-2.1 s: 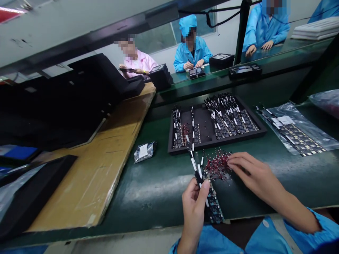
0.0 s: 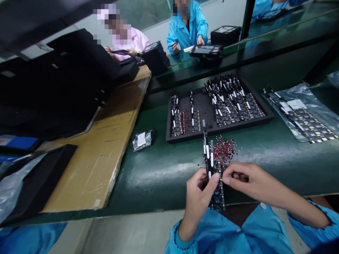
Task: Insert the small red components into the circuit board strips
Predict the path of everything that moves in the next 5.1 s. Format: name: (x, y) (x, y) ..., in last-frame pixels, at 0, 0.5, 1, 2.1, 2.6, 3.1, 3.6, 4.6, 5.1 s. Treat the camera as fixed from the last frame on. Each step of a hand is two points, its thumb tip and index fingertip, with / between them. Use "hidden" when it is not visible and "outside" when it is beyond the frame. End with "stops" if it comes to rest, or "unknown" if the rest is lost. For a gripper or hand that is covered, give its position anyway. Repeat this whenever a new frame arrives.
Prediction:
bunch of black circuit board strips with white labels: (215, 177) (214, 174) (214, 175) (205, 171) (204, 173) (201, 173) (209, 173) stops
left hand: (217, 176)/(218, 176) (217, 175)/(216, 174) (216, 177)/(217, 180) (205, 171)/(206, 169) (205, 176)/(205, 175) (203, 176)/(202, 176) (211, 173)/(210, 172) (213, 171)/(213, 167) unknown
right hand: (225, 180)/(225, 185) (223, 181)/(221, 183) (223, 184)/(222, 185) (248, 155)/(240, 154) (245, 165)/(242, 167) (239, 154)/(232, 151) (233, 157)/(224, 155) (237, 165)/(233, 160) unknown

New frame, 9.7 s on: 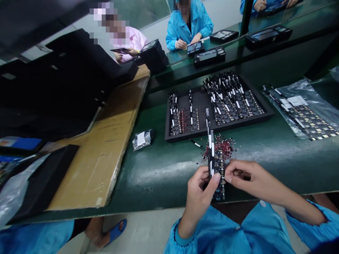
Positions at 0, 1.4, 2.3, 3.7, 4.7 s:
bunch of black circuit board strips with white labels: (217, 169) (217, 168) (204, 164) (206, 163) (208, 162)
left hand: (218, 176)/(218, 173) (218, 177)/(217, 179) (203, 170)/(204, 169) (207, 169)/(208, 167) (209, 169)/(209, 167)
right hand: (227, 179)/(228, 182) (225, 182)/(225, 184) (237, 162)/(230, 159) (234, 164)/(228, 152) (224, 185)/(224, 182)

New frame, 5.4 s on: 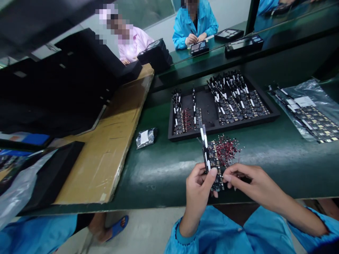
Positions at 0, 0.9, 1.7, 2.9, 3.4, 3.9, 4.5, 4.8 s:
bunch of black circuit board strips with white labels: (213, 163) (214, 163) (213, 162) (205, 161) (205, 161) (205, 161) (205, 159) (203, 158)
left hand: (215, 171)/(214, 168) (218, 172)/(214, 169) (216, 174)/(214, 164) (209, 170)/(204, 162) (207, 171)/(203, 161) (208, 170)/(204, 161) (211, 171)/(204, 158) (209, 170)/(202, 158)
right hand: (227, 180)/(225, 181) (226, 183)/(223, 182) (223, 184)/(221, 184) (244, 167)/(239, 166) (237, 162)/(226, 160) (235, 161)/(227, 162) (240, 155)/(234, 151) (242, 158)/(236, 156)

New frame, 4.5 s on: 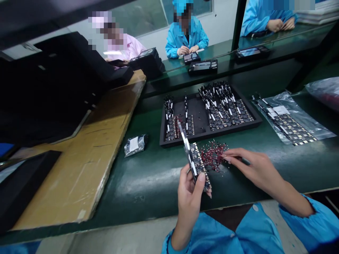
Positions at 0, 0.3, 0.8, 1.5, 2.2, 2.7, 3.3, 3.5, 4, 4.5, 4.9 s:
bunch of black circuit board strips with white labels: (197, 164) (195, 163) (196, 164) (201, 164) (204, 164) (204, 166) (203, 166) (201, 167) (213, 174) (220, 162) (191, 107)
right hand: (229, 159)/(223, 155) (231, 162)/(225, 160) (231, 156)/(227, 153) (215, 188)/(216, 193) (215, 188)/(216, 194) (210, 194)/(210, 198) (207, 197)/(206, 197) (208, 195)/(208, 197) (222, 171)/(218, 157) (223, 145)/(221, 134) (188, 92)/(188, 90)

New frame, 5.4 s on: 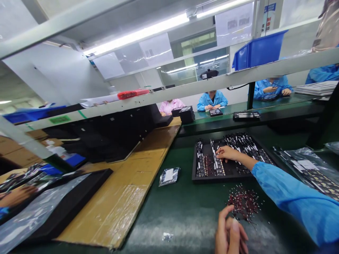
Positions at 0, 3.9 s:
right hand: (215, 155)/(214, 153) (241, 156)/(240, 152)

